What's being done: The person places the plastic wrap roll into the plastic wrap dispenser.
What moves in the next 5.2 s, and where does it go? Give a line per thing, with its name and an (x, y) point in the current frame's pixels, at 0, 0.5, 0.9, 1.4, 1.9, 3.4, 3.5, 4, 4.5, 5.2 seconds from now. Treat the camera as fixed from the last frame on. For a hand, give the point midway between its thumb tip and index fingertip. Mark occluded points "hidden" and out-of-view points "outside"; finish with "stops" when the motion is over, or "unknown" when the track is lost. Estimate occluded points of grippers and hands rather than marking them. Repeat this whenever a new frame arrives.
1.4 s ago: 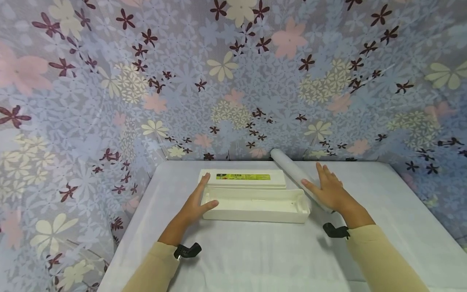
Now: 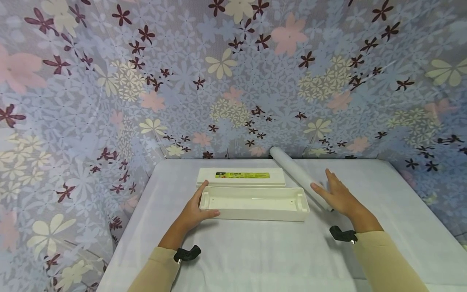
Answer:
right hand: (325, 175) (325, 180) (324, 183) (323, 183) (322, 185) (320, 188) (320, 188) (319, 188) (321, 189) (325, 187)

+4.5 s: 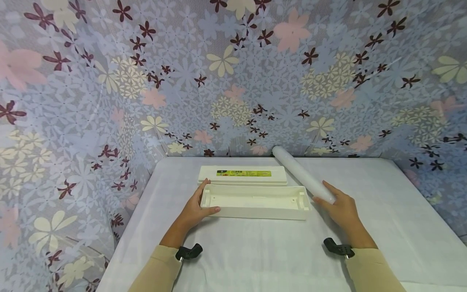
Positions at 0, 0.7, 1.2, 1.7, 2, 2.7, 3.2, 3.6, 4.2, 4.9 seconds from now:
plastic wrap roll: (302, 174) (305, 173) (304, 169) (303, 166) (301, 166) (292, 168) (288, 170) (286, 171) (282, 174) (279, 177)
right hand: (323, 188) (327, 186) (327, 182) (327, 179) (327, 179) (320, 178) (317, 179) (315, 180) (312, 182) (310, 183)

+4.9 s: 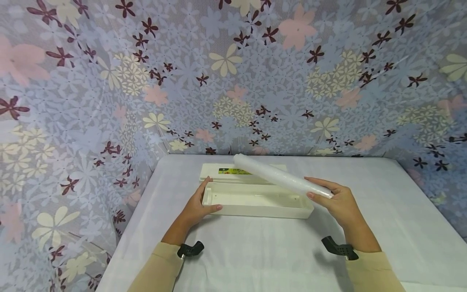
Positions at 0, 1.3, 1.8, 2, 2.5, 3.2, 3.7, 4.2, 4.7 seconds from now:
plastic wrap roll: (282, 177) (279, 182) (278, 183) (276, 184) (272, 187) (271, 190) (269, 192) (265, 195) (262, 196)
right hand: (312, 184) (312, 186) (312, 186) (311, 187) (308, 188) (308, 190) (306, 191) (301, 193) (299, 192)

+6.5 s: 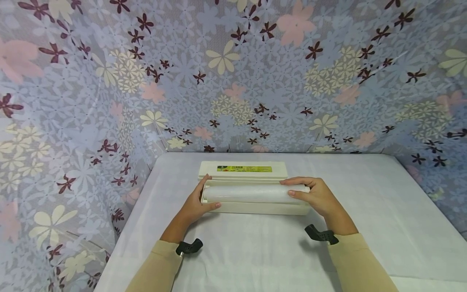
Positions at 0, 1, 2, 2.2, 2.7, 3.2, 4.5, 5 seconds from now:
right hand: (290, 186) (290, 187) (289, 193) stops

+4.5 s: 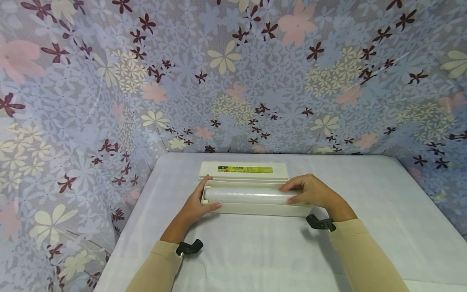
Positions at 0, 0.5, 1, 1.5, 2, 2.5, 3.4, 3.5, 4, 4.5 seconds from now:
right hand: (289, 196) (288, 195) (288, 195) (290, 194) (299, 188) (303, 186) (303, 192) stops

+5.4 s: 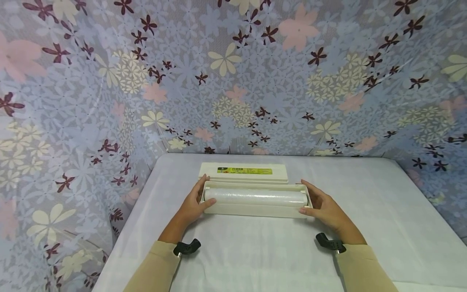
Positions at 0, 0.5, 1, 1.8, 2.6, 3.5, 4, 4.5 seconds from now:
left hand: (217, 185) (196, 172) (203, 169) (217, 173) (214, 174) (211, 173) stops
right hand: (304, 193) (303, 200) (304, 203) (302, 205) (303, 204) stops

